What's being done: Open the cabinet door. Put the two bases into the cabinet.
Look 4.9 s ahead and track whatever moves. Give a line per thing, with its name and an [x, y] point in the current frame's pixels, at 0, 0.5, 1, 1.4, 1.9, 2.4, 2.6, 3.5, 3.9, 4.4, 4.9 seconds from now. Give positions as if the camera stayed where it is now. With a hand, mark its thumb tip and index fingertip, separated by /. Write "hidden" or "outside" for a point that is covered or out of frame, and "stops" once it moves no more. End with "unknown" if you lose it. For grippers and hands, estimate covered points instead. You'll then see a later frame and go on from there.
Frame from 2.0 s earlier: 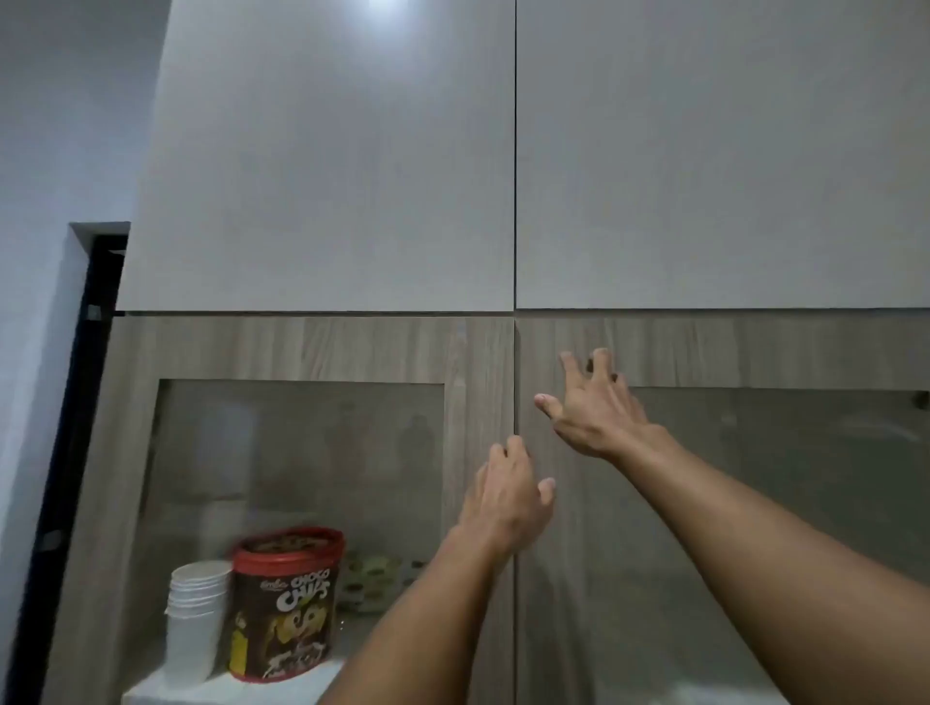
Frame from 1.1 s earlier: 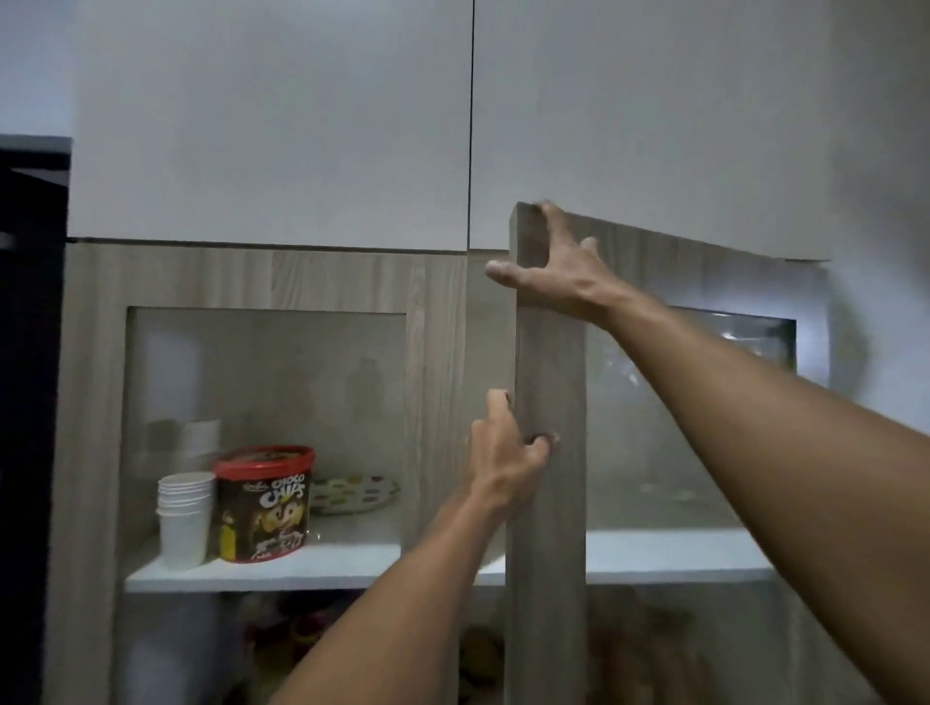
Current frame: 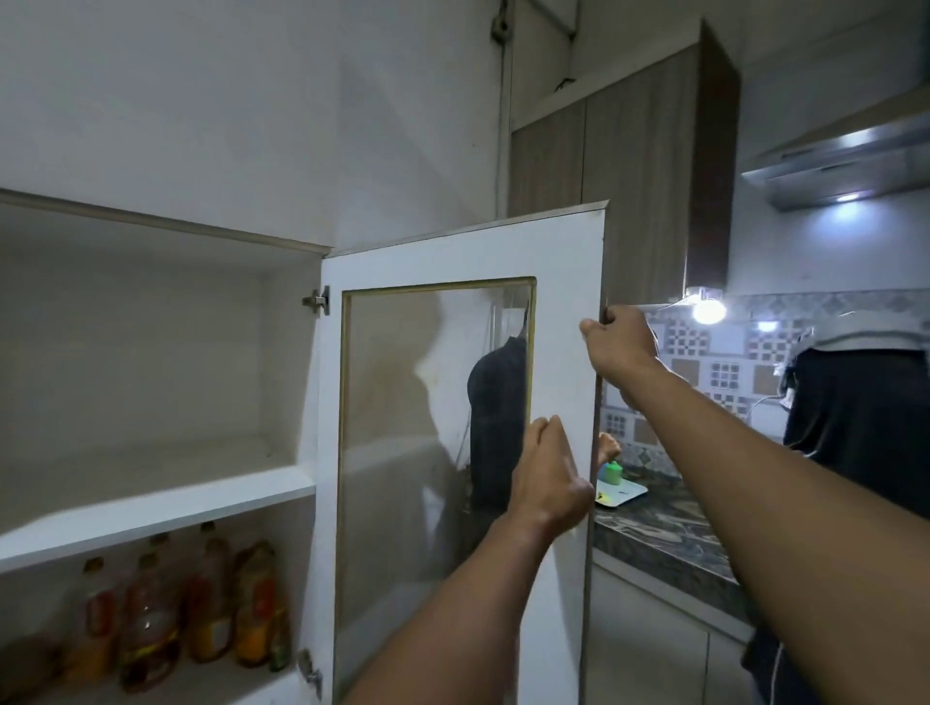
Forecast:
wood-framed glass cabinet door: [450, 472] [459, 483] [258, 497] stops
round black kettle base: hidden hidden hidden hidden hidden hidden hidden hidden hidden outside [91, 464]
round black kettle base: hidden hidden hidden hidden outside outside outside outside outside [101, 483] [213, 447]
left hand: [583, 484]/[577, 443] [556, 464]/[550, 432] [257, 487]/[220, 426] outside unknown
right hand: [587, 319]/[585, 329] [599, 332]/[607, 308] [289, 433]/[311, 392] outside outside unknown

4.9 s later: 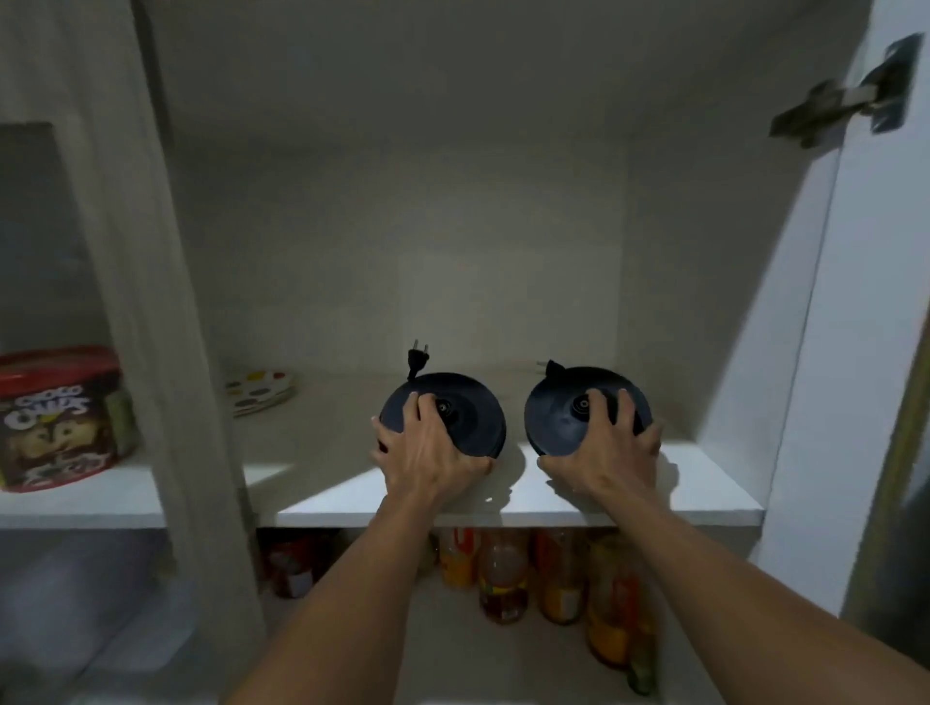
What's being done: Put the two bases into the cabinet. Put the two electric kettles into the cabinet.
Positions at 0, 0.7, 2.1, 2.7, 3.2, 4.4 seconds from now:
round black kettle base: [443, 416] [457, 401] [462, 408] stops
round black kettle base: [587, 411] [545, 401] [512, 410] stops
left hand: [496, 457]/[432, 400] [498, 415]/[450, 389] [64, 564]/outside unknown
right hand: [540, 456]/[593, 391] [498, 417]/[528, 391] [134, 522]/[156, 441] unknown

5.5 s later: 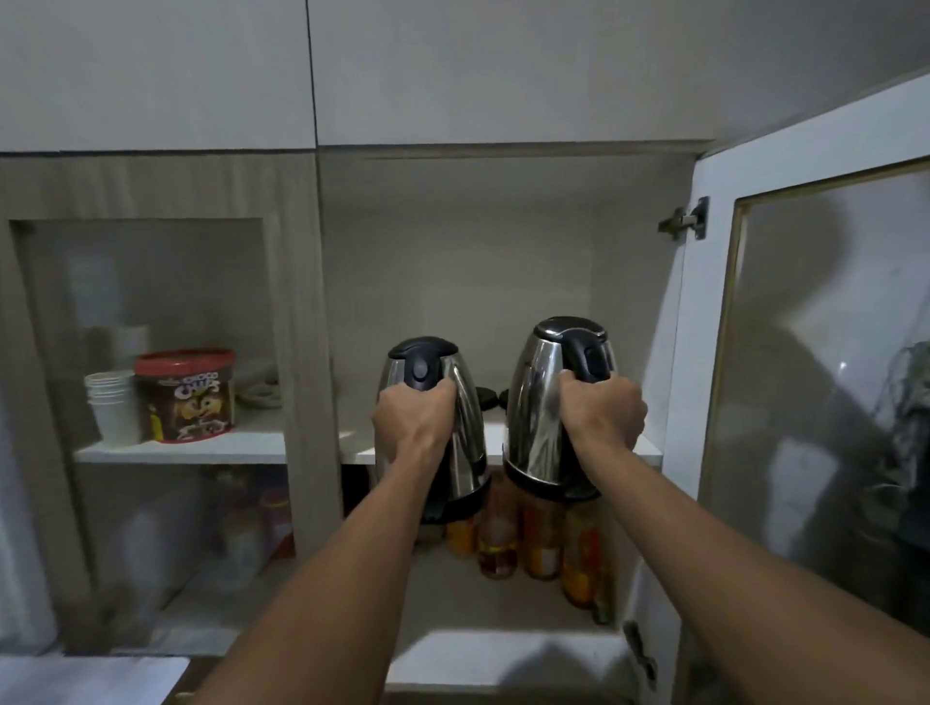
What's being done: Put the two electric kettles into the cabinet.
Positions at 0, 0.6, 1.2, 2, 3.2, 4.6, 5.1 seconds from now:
round black kettle base: [506, 400] [506, 400] [506, 400] [506, 400] [516, 401] [526, 387] [529, 392]
steel electric kettle with black lid: [430, 429] [447, 350] [458, 350] [465, 352] [463, 354] [471, 345] [469, 349]
steel electric kettle with silver-rimmed lid: [561, 408] [537, 348] [528, 353] [525, 356] [526, 357] [529, 344] [527, 349]
left hand: [441, 382]/[443, 402] [456, 320]/[454, 332] [467, 323]/[464, 335] [474, 330]/[473, 338] [477, 380]/[460, 382] [475, 390]/[454, 382] [463, 381]/[449, 374]
right hand: [569, 372]/[575, 383] [543, 323]/[546, 330] [533, 329]/[538, 338] [524, 335]/[536, 339] [518, 392]/[535, 389] [526, 388]/[550, 379] [509, 386]/[528, 372]

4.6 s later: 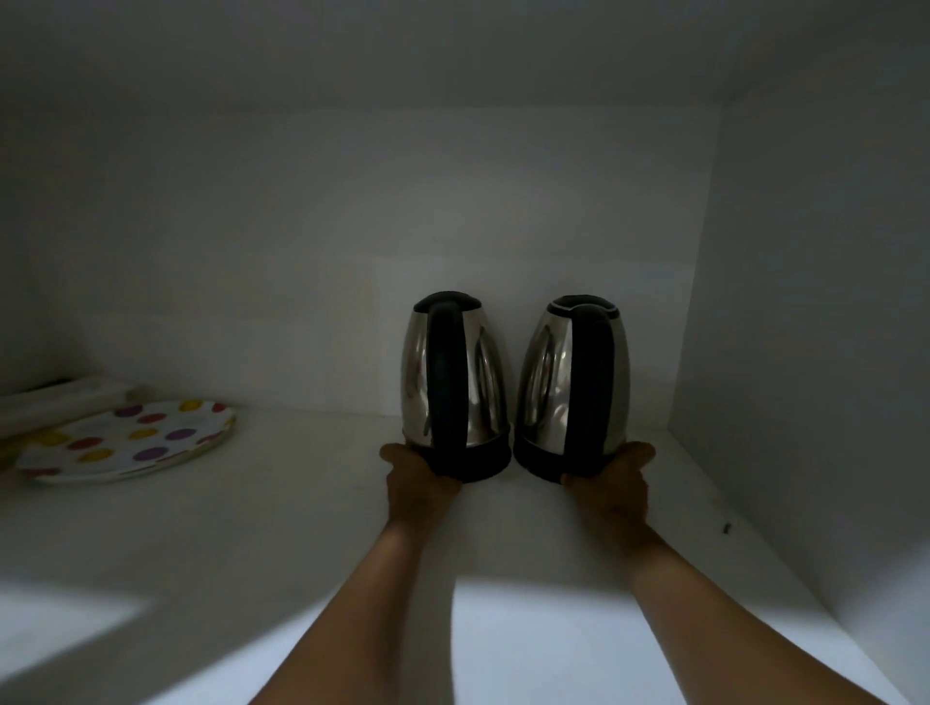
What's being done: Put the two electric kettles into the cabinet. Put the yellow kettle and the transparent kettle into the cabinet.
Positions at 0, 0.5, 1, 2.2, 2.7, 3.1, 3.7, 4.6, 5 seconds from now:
steel electric kettle with black lid: [455, 381] [432, 401] stops
left hand: [455, 478]/[415, 457] [412, 498]/[385, 466] unknown
right hand: [564, 476]/[614, 457] [526, 501]/[571, 460] unknown

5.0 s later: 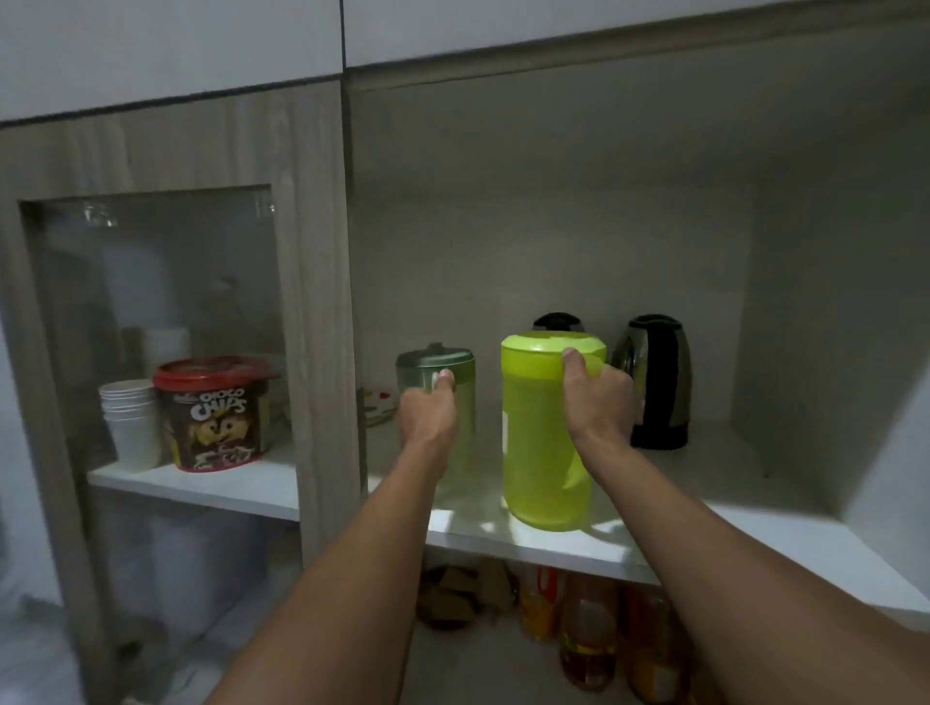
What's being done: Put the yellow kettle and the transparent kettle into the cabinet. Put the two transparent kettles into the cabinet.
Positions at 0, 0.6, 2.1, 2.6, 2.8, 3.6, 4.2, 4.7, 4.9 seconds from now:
yellow plastic pitcher: [551, 429] [490, 372] [490, 356] stops
translucent pitcher with green lid: [437, 414] [425, 377] [428, 367] stops
left hand: [442, 371]/[445, 401] [436, 353]/[424, 371] [459, 384]/[435, 391] [5, 564]/outside outside unknown
right hand: [572, 344]/[569, 382] [501, 322]/[521, 334] [495, 399]/[515, 392] [141, 531]/[173, 509] outside unknown

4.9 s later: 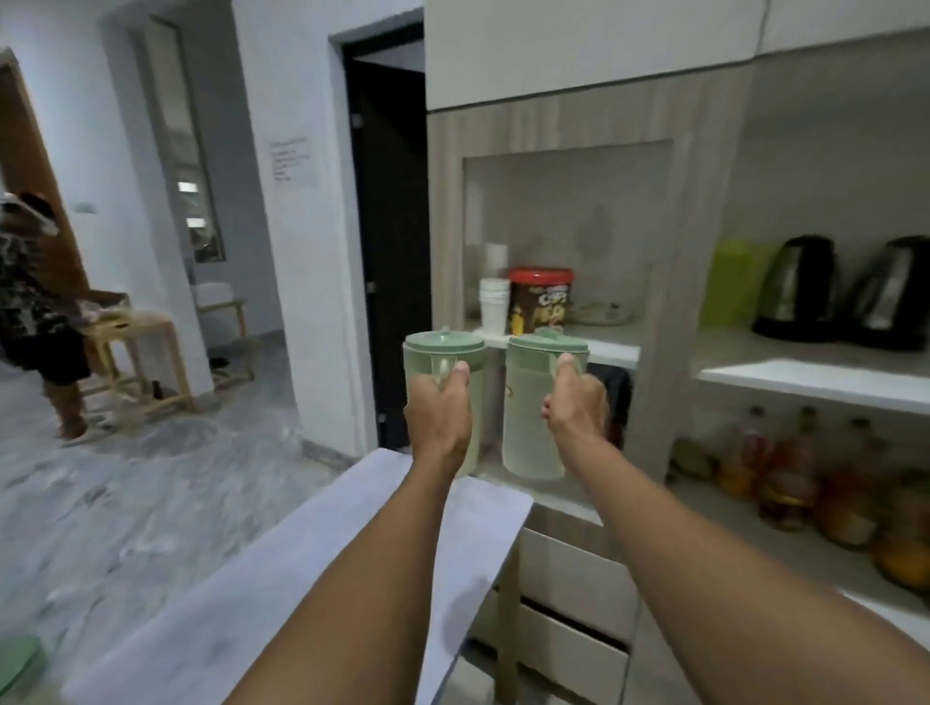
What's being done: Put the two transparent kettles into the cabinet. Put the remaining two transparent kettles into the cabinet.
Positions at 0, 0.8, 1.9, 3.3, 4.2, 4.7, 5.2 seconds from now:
translucent pitcher with green lid: [445, 400] [828, 306] [679, 290] [807, 285] hidden hidden hidden
translucent pitcher with green lid: [543, 403] outside [735, 289] [858, 284] hidden hidden hidden
translucent pitcher with green lid: [17, 672] [17, 672] [17, 672] [17, 672] [17, 672] [17, 672] [20, 696]
left hand: [457, 364]/[457, 377] [834, 278]/[834, 298] [688, 276]/[678, 285] [731, 303]/[681, 283] outside outside outside
right hand: [565, 351]/[542, 384] outside [747, 275]/[738, 291] [745, 310]/[739, 288] outside/[37, 650] outside/[44, 688] outside

